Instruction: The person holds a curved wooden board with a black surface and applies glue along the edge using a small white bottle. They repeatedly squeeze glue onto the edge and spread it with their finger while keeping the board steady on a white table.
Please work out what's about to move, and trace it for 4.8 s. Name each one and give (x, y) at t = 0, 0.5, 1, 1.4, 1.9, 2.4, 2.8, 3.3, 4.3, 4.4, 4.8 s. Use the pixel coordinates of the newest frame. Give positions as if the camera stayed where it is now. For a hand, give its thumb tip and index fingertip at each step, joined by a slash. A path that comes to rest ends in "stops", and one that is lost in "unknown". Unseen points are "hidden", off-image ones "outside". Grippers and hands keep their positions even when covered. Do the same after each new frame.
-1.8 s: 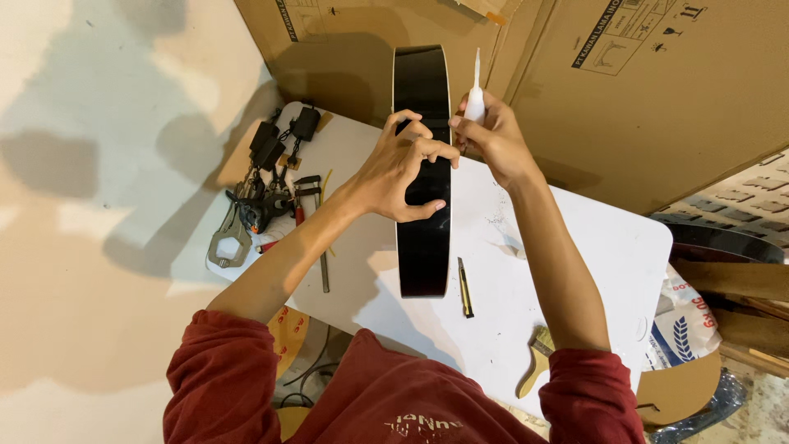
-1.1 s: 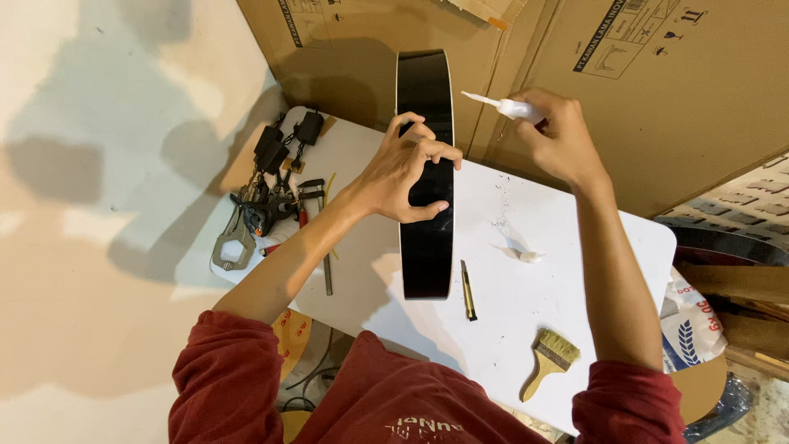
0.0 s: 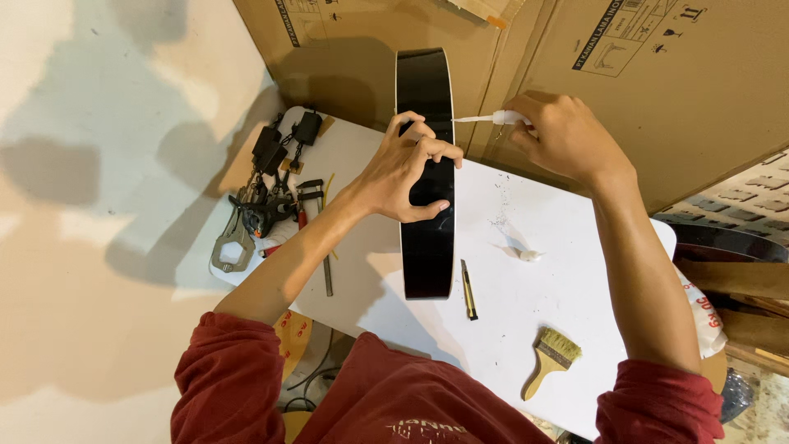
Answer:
small white glue bottle: (509, 117) (511, 117) (508, 119) (508, 118) (521, 113) (498, 187) (467, 196) (480, 202) (504, 185) stops
right hand: (517, 131)/(510, 120) (523, 130)/(512, 118) (519, 131)/(510, 120) (518, 130)/(513, 123) (533, 129)/(521, 114) (479, 199)/(485, 187) (439, 198)/(454, 196) (470, 207)/(469, 201) (514, 200)/(508, 189) stops

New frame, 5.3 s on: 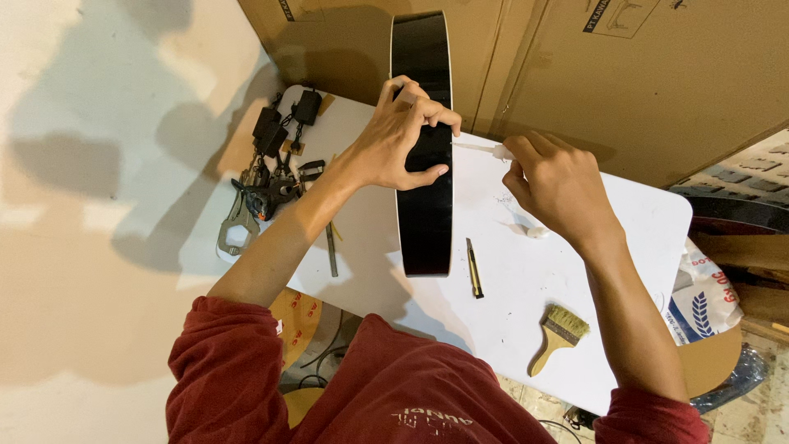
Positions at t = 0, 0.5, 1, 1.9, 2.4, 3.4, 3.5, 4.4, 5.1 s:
black curved wooden board: (424, 146) (423, 145) (423, 145) (424, 145) (423, 145) (423, 154) (421, 155) (428, 143) (422, 163)
small white glue bottle: (505, 152) (509, 148) (506, 149) (504, 149) (500, 151) (573, 239) (580, 241) (475, 211) (466, 187)
left hand: (446, 165)/(442, 124) (445, 167)/(442, 123) (445, 165)/(441, 122) (444, 165)/(441, 122) (445, 164)/(439, 122) (442, 169)/(437, 137) (442, 169)/(440, 136) (425, 219)/(400, 171) (420, 212)/(394, 163)
right hand: (527, 162)/(519, 159) (528, 158)/(517, 147) (527, 158)/(520, 153) (521, 160)/(518, 151) (523, 164)/(518, 160) (574, 254)/(565, 235) (582, 256)/(574, 237) (454, 221)/(469, 208) (443, 186)/(460, 181)

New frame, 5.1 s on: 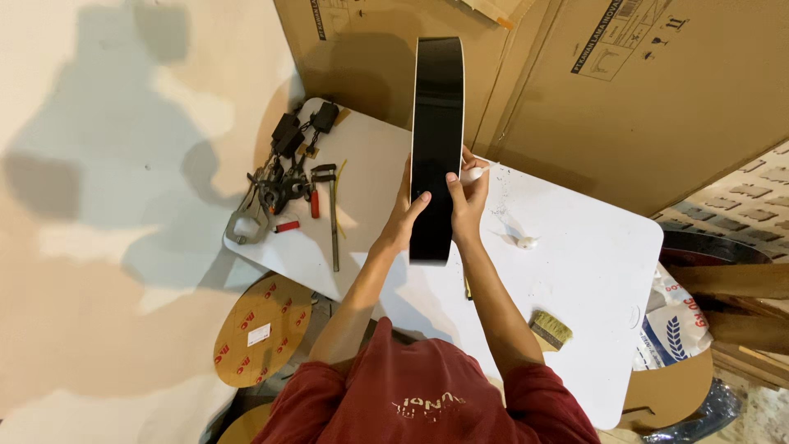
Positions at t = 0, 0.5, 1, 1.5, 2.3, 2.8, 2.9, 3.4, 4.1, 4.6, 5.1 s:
black curved wooden board: (436, 150) (431, 145) (430, 149) (431, 140) (431, 132) stops
small white glue bottle: (472, 175) (479, 155) (479, 142) (478, 134) (482, 132) (481, 130) (483, 128) (489, 102) (484, 92) (497, 76) (474, 145)
left hand: (434, 188)/(411, 150) (434, 159)/(410, 114) (444, 153)/(453, 128) (444, 149)/(456, 116) (443, 141)/(463, 124) (449, 140)/(465, 124) (449, 140)/(460, 126) stops
right hand: (452, 173)/(467, 171) (464, 154)/(472, 152) (452, 144)/(471, 135) (452, 137)/(472, 128) (455, 136)/(475, 128) (457, 132)/(474, 124) (458, 130)/(475, 124) (466, 105)/(480, 106) (460, 97)/(472, 97) (476, 78)/(484, 77) (446, 155)/(467, 141)

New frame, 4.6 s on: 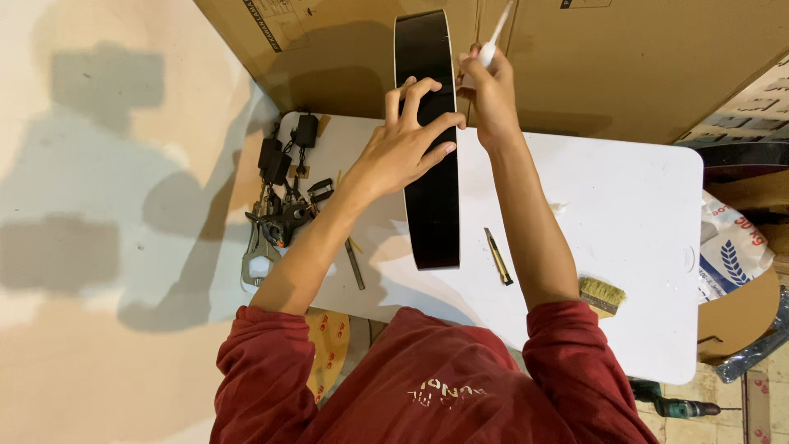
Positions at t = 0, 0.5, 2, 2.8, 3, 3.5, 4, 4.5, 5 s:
small white glue bottle: (486, 55) (481, 145) (475, 184) (485, 171) (486, 178) (484, 178) (484, 175) (492, 174) (474, 189)
left hand: (450, 146)/(458, 128) (449, 144)/(456, 125) (451, 141)/(453, 132) (449, 140)/(454, 131) (452, 137)/(455, 127) (449, 136)/(454, 127) (452, 141)/(455, 127) (453, 179)/(459, 130) (456, 178)/(459, 130)
right hand: (462, 64)/(471, 61) (451, 164)/(471, 143) (440, 217)/(464, 186) (465, 205)/(474, 174) (464, 206)/(475, 180) (459, 201)/(476, 178) (459, 200)/(476, 175) (469, 203)/(482, 175) (448, 201)/(461, 192)

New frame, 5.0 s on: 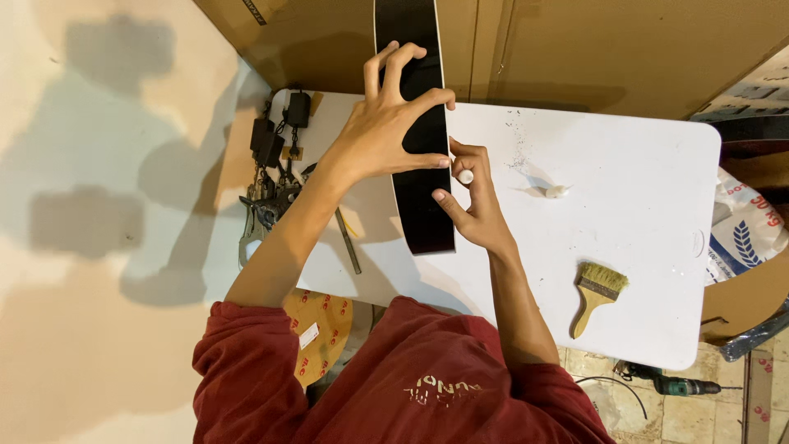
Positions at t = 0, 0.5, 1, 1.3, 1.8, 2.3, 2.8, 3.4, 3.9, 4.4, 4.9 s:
black curved wooden board: (415, 121) (413, 123) (413, 127) (413, 127) (415, 126) (412, 120) (412, 118) (418, 113) (430, 137) (398, 146) (388, 139)
small white glue bottle: (466, 176) (480, 167) (474, 167) (473, 167) (473, 172) (465, 174) (482, 169) (434, 247) (444, 270) (472, 247) (445, 169)
left hand: (446, 165)/(448, 112) (444, 166)/(445, 116) (443, 168)/(444, 119) (443, 168)/(445, 120) (443, 167)/(444, 119) (444, 169)/(444, 125) (443, 161)/(442, 118) (447, 141)/(443, 102) (463, 157)/(457, 111) (428, 165)/(427, 121) (419, 145)/(413, 101)
right hand: (438, 190)/(452, 180) (456, 175)/(466, 173) (444, 182)/(465, 176) (443, 186)/(461, 177) (444, 186)/(462, 178) (444, 189)/(456, 184) (454, 173)/(466, 178) (407, 234)/(438, 238) (424, 251)/(444, 261) (450, 226)/(452, 241) (419, 173)/(427, 159)

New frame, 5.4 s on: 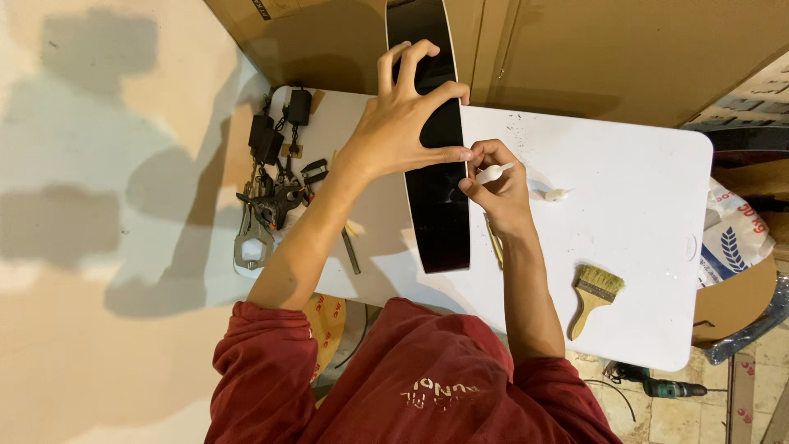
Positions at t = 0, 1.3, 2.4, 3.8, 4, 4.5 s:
small white glue bottle: (489, 174) (483, 44) (474, 54) (476, 52) (478, 46) (499, 52)
right hand: (459, 179)/(471, 160) (462, 57)/(464, 49) (465, 35)/(462, 44) (455, 29)/(458, 39) (455, 34)/(461, 38) (489, 36)/(491, 37)

